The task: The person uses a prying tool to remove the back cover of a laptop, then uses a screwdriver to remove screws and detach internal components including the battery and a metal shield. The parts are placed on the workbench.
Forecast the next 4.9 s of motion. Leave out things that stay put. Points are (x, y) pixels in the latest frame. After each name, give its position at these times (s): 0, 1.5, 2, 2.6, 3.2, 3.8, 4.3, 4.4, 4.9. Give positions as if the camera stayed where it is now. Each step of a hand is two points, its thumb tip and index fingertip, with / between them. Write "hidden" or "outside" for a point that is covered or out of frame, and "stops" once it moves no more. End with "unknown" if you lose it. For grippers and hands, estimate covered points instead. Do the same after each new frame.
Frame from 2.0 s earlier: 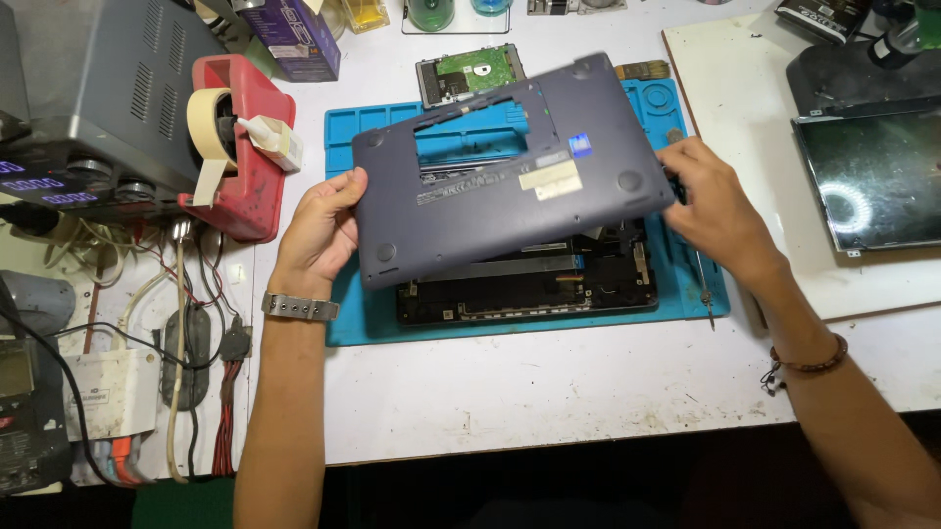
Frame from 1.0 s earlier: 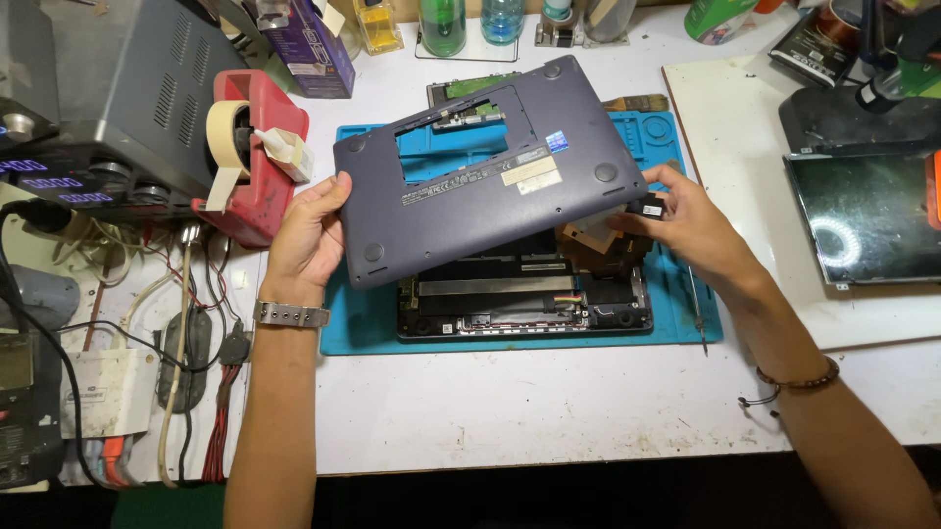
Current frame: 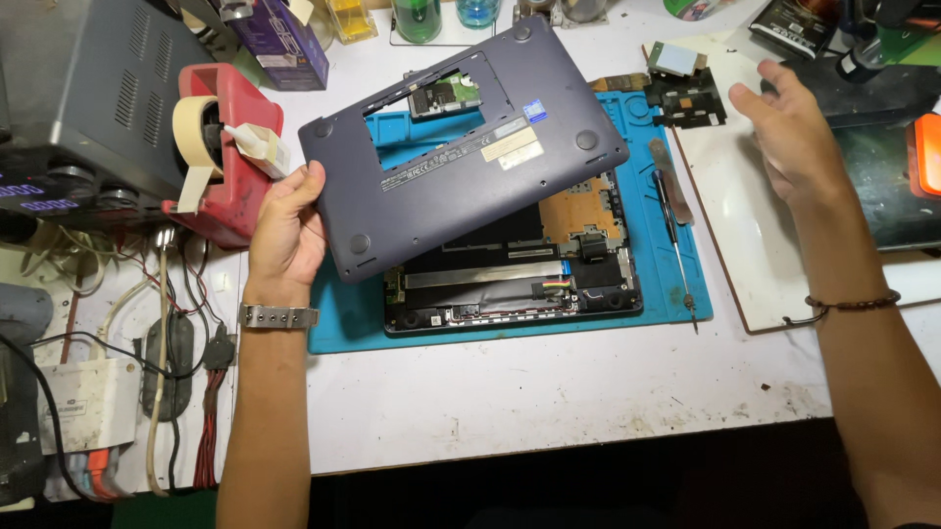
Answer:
dark blue laptop back cover: (465, 153) (674, 100) (656, 104) (661, 110) stops
blue-handled screwdriver: (675, 242) (675, 242) (675, 242) (675, 242) (661, 103) (406, 125) (433, 121) (433, 121) (415, 136)
left hand: (319, 165)/(334, 163) (480, 184)/(486, 164) (462, 196)/(480, 189) (368, 189)/(376, 194) (376, 204)/(380, 203) (372, 198)/(381, 201) (377, 198)/(385, 201) (376, 199)/(385, 202) (388, 157)/(415, 131)
right hand: (731, 96)/(754, 72) (796, 93)/(799, 89) (724, 141)/(767, 130) (643, 241)/(669, 225) (636, 148)/(631, 140) (386, 130)/(403, 72) (423, 123)/(439, 62) (421, 126)/(437, 66) (388, 111)/(416, 77)

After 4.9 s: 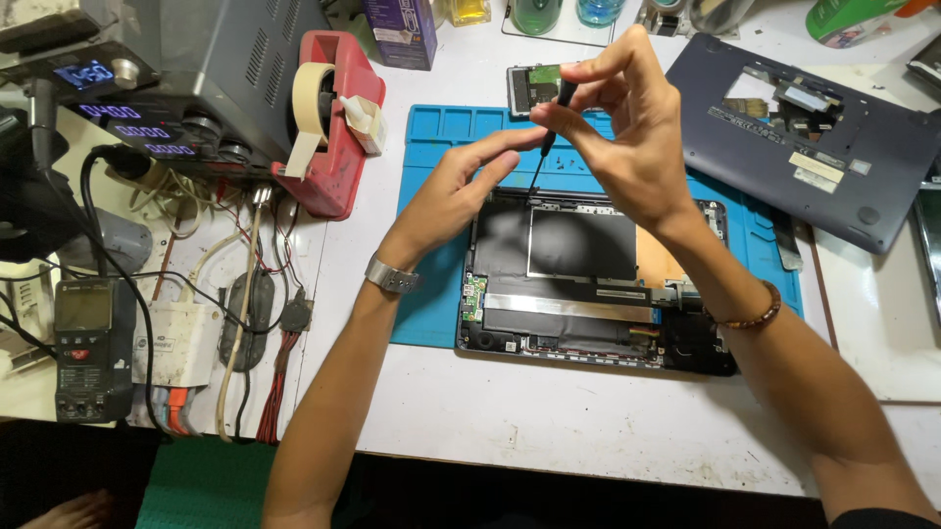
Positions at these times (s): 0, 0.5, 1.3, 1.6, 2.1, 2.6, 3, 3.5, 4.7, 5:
blue-handled screwdriver: (548, 135) (552, 127) (540, 129) (546, 137) (568, 104) (662, 66) (632, 88) (562, 199) (788, 270) (801, 275)
left hand: (519, 154)/(549, 129) (573, 143)/(546, 132) (564, 141)/(511, 141) (553, 145)/(525, 141) (522, 196)/(528, 193) (555, 161)/(547, 165) (519, 154)/(510, 168) (490, 213)/(498, 204) (617, 309)/(614, 306) (601, 302)/(625, 295)
right hand: (538, 108)/(580, 77) (539, 95)/(587, 70) (515, 127)/(552, 71) (524, 134)/(560, 79) (586, 88)/(607, 41) (699, 5)/outside (656, 50)/(670, 15) (563, 182)/(612, 136) (831, 239)/(930, 231) (844, 246)/outside

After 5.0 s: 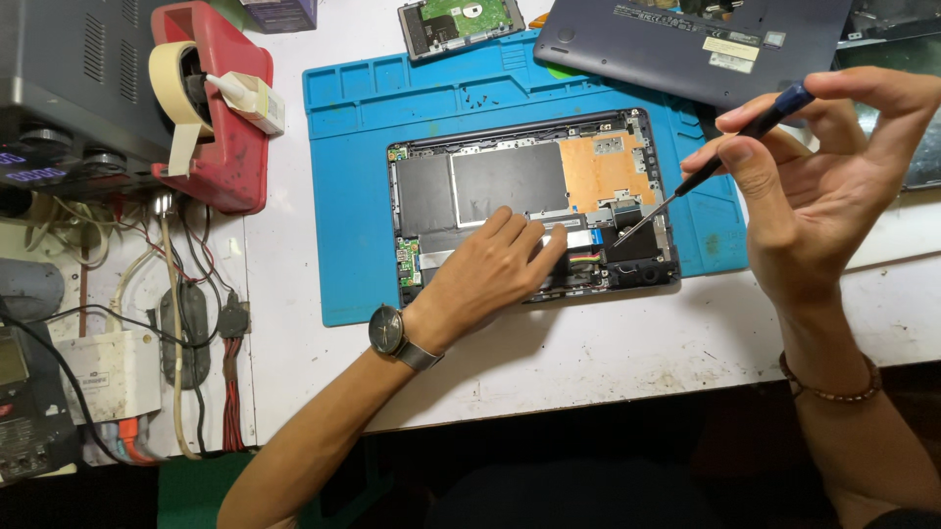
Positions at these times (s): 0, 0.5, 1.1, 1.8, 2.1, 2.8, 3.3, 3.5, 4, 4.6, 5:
blue-handled screwdriver: (706, 169) (732, 182) (585, 228) (626, 254) (625, 252) (626, 240) (652, 213) (684, 197) (638, 262) (652, 258) (662, 311)
silver ribbon cable with blue tip: (507, 250) (508, 242) (516, 244) (510, 243) (506, 242) (486, 227) (491, 238) (495, 230) (487, 217) (511, 229) (517, 248)
left hand: (529, 242)/(550, 229) (516, 253)/(552, 213) (507, 236)/(519, 243) (509, 240)/(505, 247) (498, 238)/(525, 235) (469, 226)/(478, 238) (477, 241)/(483, 241) (479, 245)/(477, 243) (493, 270)/(485, 251) (498, 295)/(491, 245) (530, 259)/(546, 203)
right hand: (727, 126)/(821, 95) (758, 120)/(835, 75) (551, 235)/(565, 250) (527, 233)/(567, 252) (520, 235)/(557, 252) (515, 216)/(531, 236) (552, 201)/(562, 219) (617, 217)/(623, 206) (608, 273)/(606, 246) (617, 260)/(618, 251) (609, 309)/(608, 290)

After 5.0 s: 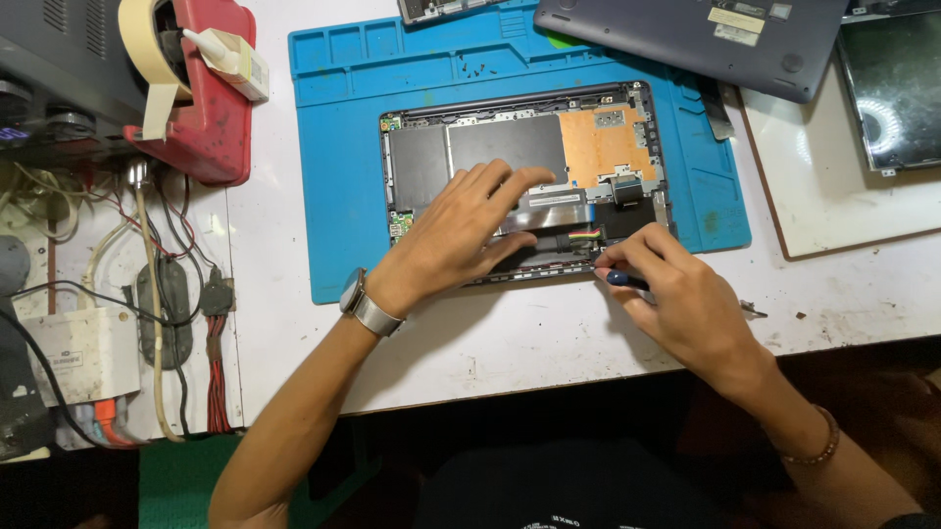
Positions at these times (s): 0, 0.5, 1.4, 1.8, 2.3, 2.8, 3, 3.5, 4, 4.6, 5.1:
blue-handled screwdriver: (662, 289) (671, 291) (667, 280) (676, 288) (668, 279) (662, 274) (665, 270) (660, 268) (653, 275) (665, 283) (657, 273)
left hand: (530, 235)/(548, 176) (545, 243)/(549, 228) (567, 261)/(570, 256) (563, 270)/(559, 261) (566, 270)/(567, 259) (546, 264)/(550, 253) (544, 254)/(540, 246) (544, 267)/(544, 265) stops
right hand: (608, 287)/(607, 268) (601, 289)/(607, 263) (602, 282)/(610, 260) (610, 287)/(607, 261) (602, 266)/(598, 261) (611, 274)/(598, 263) (607, 277)/(595, 259) (600, 271)/(596, 252) (595, 298)/(590, 271) (606, 280)/(594, 275) (599, 271)/(592, 258)

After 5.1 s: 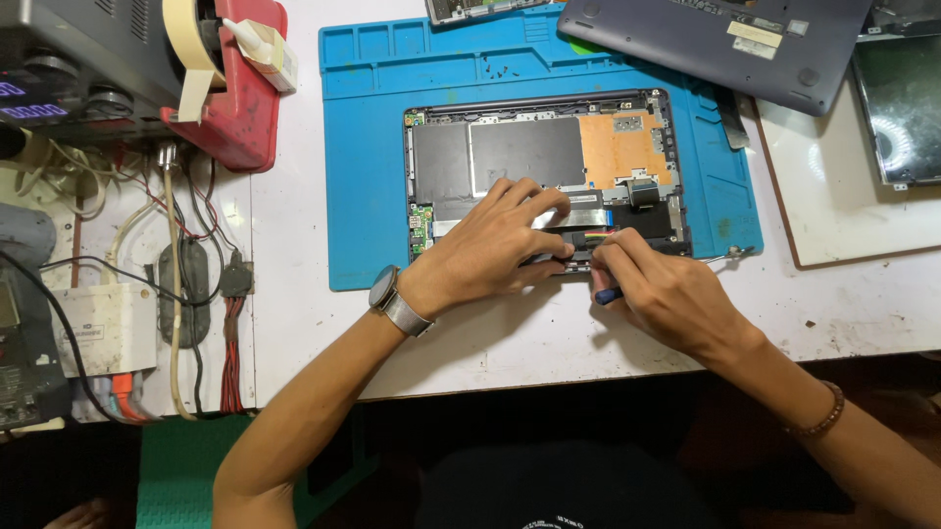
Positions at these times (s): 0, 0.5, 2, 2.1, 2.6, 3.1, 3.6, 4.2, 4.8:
blue-handled screwdriver: (669, 275) (640, 272) (610, 270) (609, 269) (593, 264) (593, 264) (590, 284) (842, 251) (597, 142)
left hand: (555, 266)/(559, 259) (519, 225)/(514, 226) (494, 246)/(508, 244) (494, 247)/(506, 243) (498, 251)/(508, 240) (494, 251)/(508, 241) (478, 210)/(481, 209) (396, 142)/(402, 131) (410, 137)/(412, 126)
right hand: (612, 272)/(606, 258) (586, 292)/(580, 265) (547, 294)/(550, 272) (543, 292)/(547, 268) (529, 282)/(532, 263) (525, 284)/(532, 262) (536, 306)/(530, 291) (781, 253)/(792, 222) (583, 159)/(599, 170)

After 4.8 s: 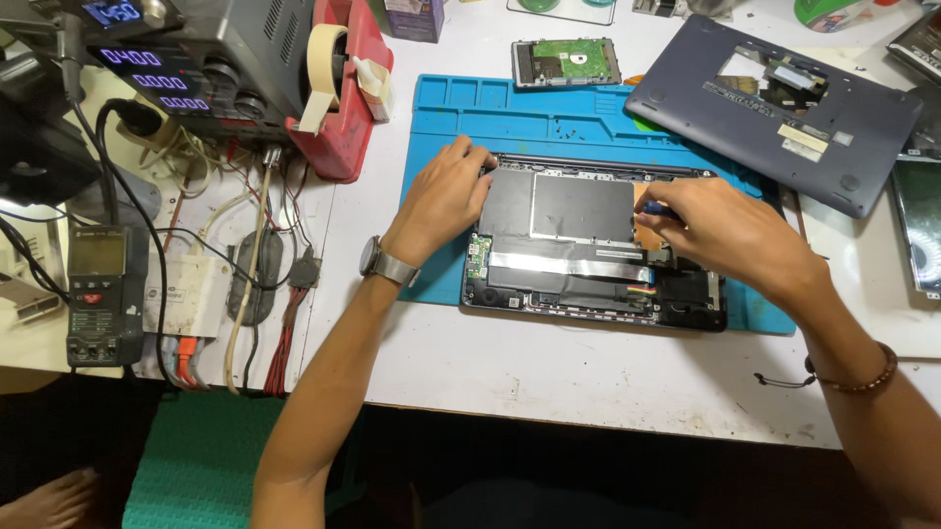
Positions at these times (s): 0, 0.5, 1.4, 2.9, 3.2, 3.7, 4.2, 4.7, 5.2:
blue-handled screwdriver: (657, 210) (668, 226) (649, 280) (689, 266) (674, 283) (691, 280) (700, 245) (701, 248) (704, 263)
silver ribbon cable with blue tip: (569, 266) (569, 266) (569, 266) (595, 262) (567, 249) (483, 232) (473, 235) (490, 225) (464, 226)
left hand: (488, 178)/(491, 169) (479, 172)/(489, 172) (490, 174)/(490, 174) (578, 253)/(589, 258) (551, 256)/(542, 267) (491, 259)/(494, 263) (496, 274)/(506, 259) (477, 267)/(515, 250) (475, 255)/(508, 247)
right hand: (643, 222)/(655, 234) (647, 239)/(644, 244) (621, 331)/(632, 255) (644, 285)/(653, 285) (620, 316)/(626, 281) (609, 325)/(619, 245) (618, 322)/(625, 246) (621, 306)/(626, 235) (610, 318)/(626, 253)

